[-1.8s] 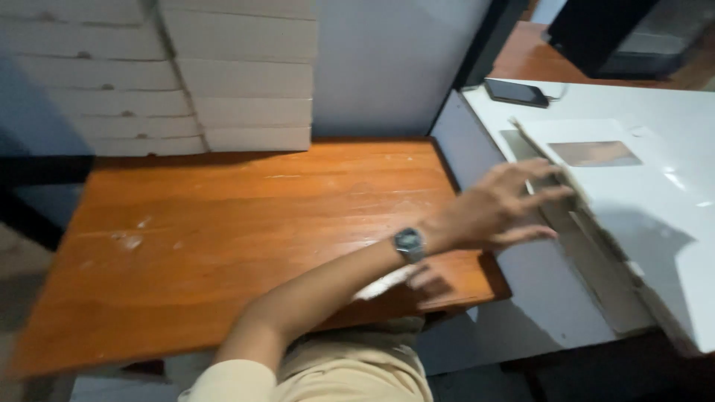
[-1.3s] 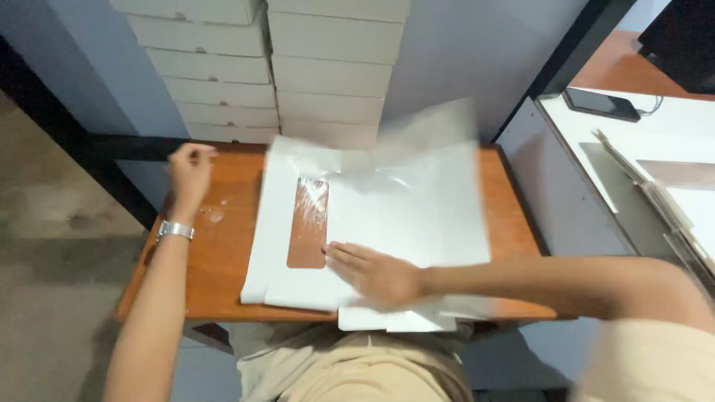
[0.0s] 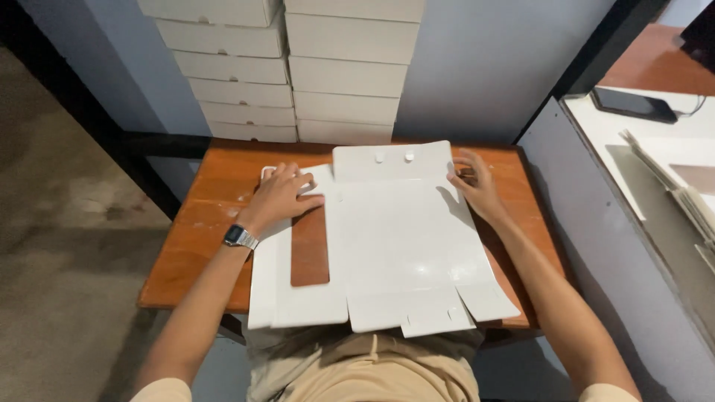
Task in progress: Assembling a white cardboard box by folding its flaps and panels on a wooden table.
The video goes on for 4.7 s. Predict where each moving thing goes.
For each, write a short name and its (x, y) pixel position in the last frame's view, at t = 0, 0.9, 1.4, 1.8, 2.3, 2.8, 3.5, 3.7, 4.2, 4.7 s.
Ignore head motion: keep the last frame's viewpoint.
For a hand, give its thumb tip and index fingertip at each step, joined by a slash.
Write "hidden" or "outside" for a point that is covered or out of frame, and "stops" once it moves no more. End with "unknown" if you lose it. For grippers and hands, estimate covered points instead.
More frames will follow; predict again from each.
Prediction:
white cardboard box blank with window: (378, 240) (359, 302) (348, 309) (344, 313) (438, 284) (438, 264) (429, 268) (433, 258) (415, 249) (404, 283)
left hand: (325, 203)/(311, 189) (415, 202)/(420, 178) (408, 214)/(409, 197) (410, 211)/(412, 195) (463, 131)/(458, 122) (467, 130)/(462, 121) (440, 131)/(436, 133) (455, 131)/(457, 122) (442, 128)/(475, 98) (458, 186)/(452, 182)
right hand: (448, 176)/(461, 149) (421, 189)/(423, 197) (412, 196)/(414, 204) (415, 196)/(423, 203) (475, 106)/(479, 134) (477, 95)/(489, 127) (454, 110)/(483, 122) (471, 125)/(490, 118) (523, 142)/(525, 120) (492, 163)/(513, 173)

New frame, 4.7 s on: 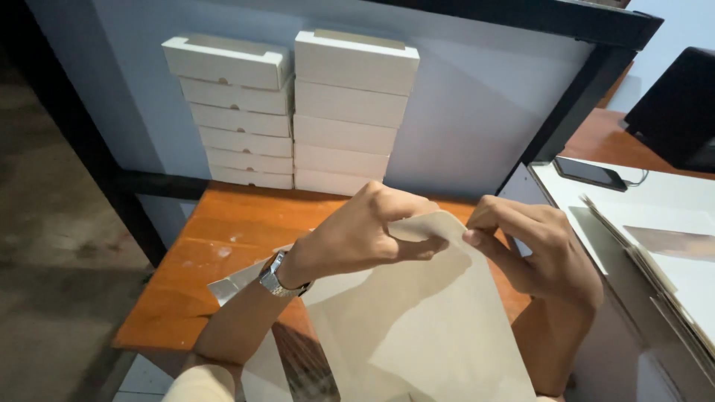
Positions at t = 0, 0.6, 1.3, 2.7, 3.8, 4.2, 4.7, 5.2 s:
white cardboard box blank with window: (391, 341) (398, 336) (424, 328) (375, 325) (327, 325) (342, 330) (359, 339) (363, 337)
left hand: (439, 251)/(434, 247) (449, 234)/(422, 234) (482, 210)/(471, 207) (416, 209)/(425, 178) (389, 235)/(386, 224) (387, 241)/(379, 229) (394, 242)/(380, 239) (401, 250)/(397, 239)
right hand: (467, 232)/(485, 241) (478, 215)/(488, 228) (499, 189)/(492, 202) (427, 192)/(425, 199) (400, 236)/(408, 248) (397, 240)/(404, 248) (401, 238)/(406, 240) (402, 233)/(408, 245)

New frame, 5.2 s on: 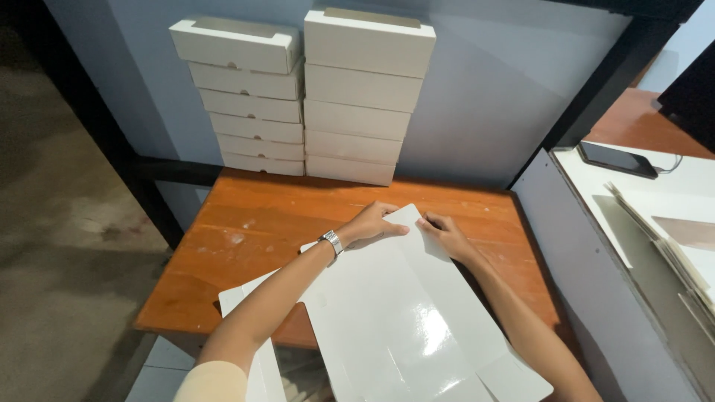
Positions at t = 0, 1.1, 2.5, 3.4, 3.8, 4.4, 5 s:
white cardboard box blank with window: (374, 324) (377, 325) (404, 294) (408, 319) (410, 323) (406, 325) (402, 317)
left hand: (413, 239)/(410, 228) (412, 238)/(411, 226) (371, 201)/(372, 203) (347, 231)/(346, 229) (336, 249)/(332, 252) (334, 252)/(341, 241) (336, 246)/(322, 246)
right hand: (415, 221)/(421, 234) (417, 216)/(419, 227) (463, 241)/(455, 224) (465, 259)/(462, 254) (470, 259)/(470, 258) stops

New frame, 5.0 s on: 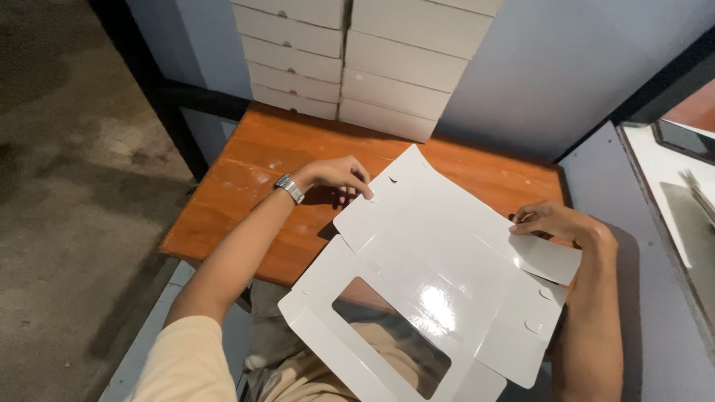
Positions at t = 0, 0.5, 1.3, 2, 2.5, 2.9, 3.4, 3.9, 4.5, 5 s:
white cardboard box blank with window: (430, 279) (427, 276) (432, 276) (410, 278) (389, 287) (401, 292) stops
left hand: (373, 199)/(358, 198) (376, 185)/(369, 192) (354, 220)/(356, 218) (365, 209)/(378, 194) (364, 206)/(369, 198) (399, 208)/(396, 201) stops
right hand: (511, 228)/(514, 233) (508, 230)/(514, 235) (522, 229)/(525, 237) (503, 206)/(496, 192) (506, 232)/(505, 228) (452, 218)/(448, 196) (415, 219)/(424, 220) (424, 217)/(426, 216) (433, 204)/(427, 205) (435, 210)/(432, 201)

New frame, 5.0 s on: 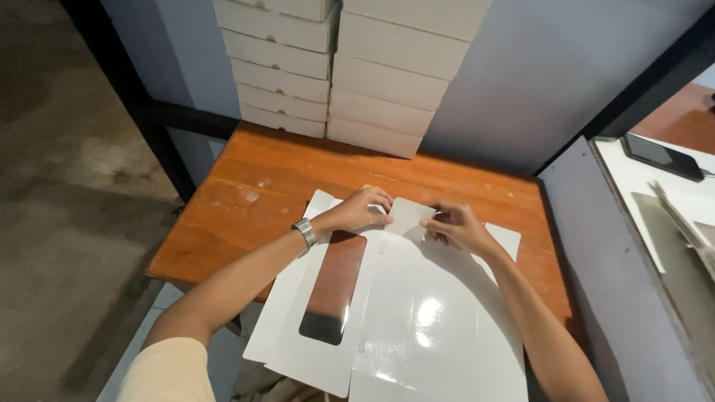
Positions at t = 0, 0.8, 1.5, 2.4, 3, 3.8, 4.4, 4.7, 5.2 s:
white cardboard box blank with window: (393, 304) (394, 305) (395, 306) (392, 309) (391, 304) (387, 303) (401, 296) (404, 288) (396, 304)
left hand: (392, 223)/(388, 217) (391, 223)/(388, 217) (391, 224)/(388, 218) (390, 222)/(385, 219) (390, 219)/(386, 217) (390, 217)/(388, 211) (362, 167)/(359, 157) (367, 182)/(363, 177) (368, 197)/(377, 156)
right hand: (424, 223)/(421, 214) (416, 227)/(425, 234) (417, 227)/(425, 236) (457, 194)/(454, 199) (475, 180)/(463, 193) (463, 194)/(450, 198) (441, 211)/(441, 211) (448, 209)/(445, 194) (433, 223)/(428, 212)

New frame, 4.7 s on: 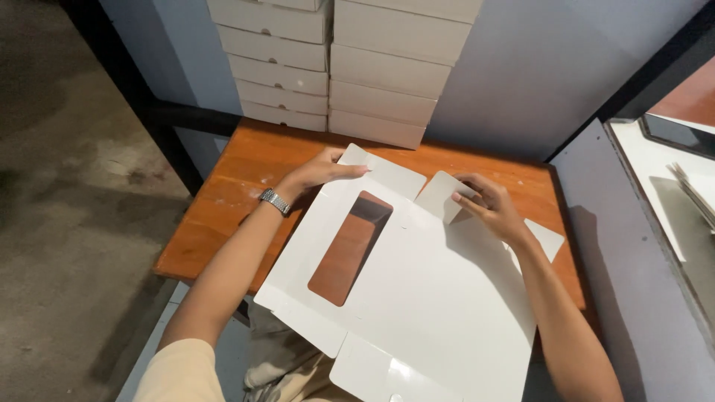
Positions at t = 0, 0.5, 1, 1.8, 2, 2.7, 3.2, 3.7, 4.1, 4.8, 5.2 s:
white cardboard box blank with window: (408, 279) (400, 295) (372, 293) (369, 303) (370, 303) (369, 312) (367, 313) (365, 313) (368, 314) (365, 313) (392, 302)
left hand: (368, 173)/(365, 169) (370, 188)/(378, 147) (347, 206)/(371, 173) (418, 247)/(413, 216) (417, 246)/(413, 219) (389, 215)/(384, 202) (372, 229)/(393, 219) (371, 220)/(390, 200) (377, 224)/(387, 210) (379, 220)/(380, 215) (397, 206)/(399, 188)
right hand: (451, 199)/(448, 183) (436, 213)/(431, 202) (458, 214)/(459, 184) (460, 222)/(457, 202) (466, 240)/(452, 225) (464, 205)/(459, 197) (428, 226)/(419, 213) (418, 265)/(411, 239) (415, 235)/(412, 219) (406, 274)/(403, 245) (447, 210)/(439, 199)

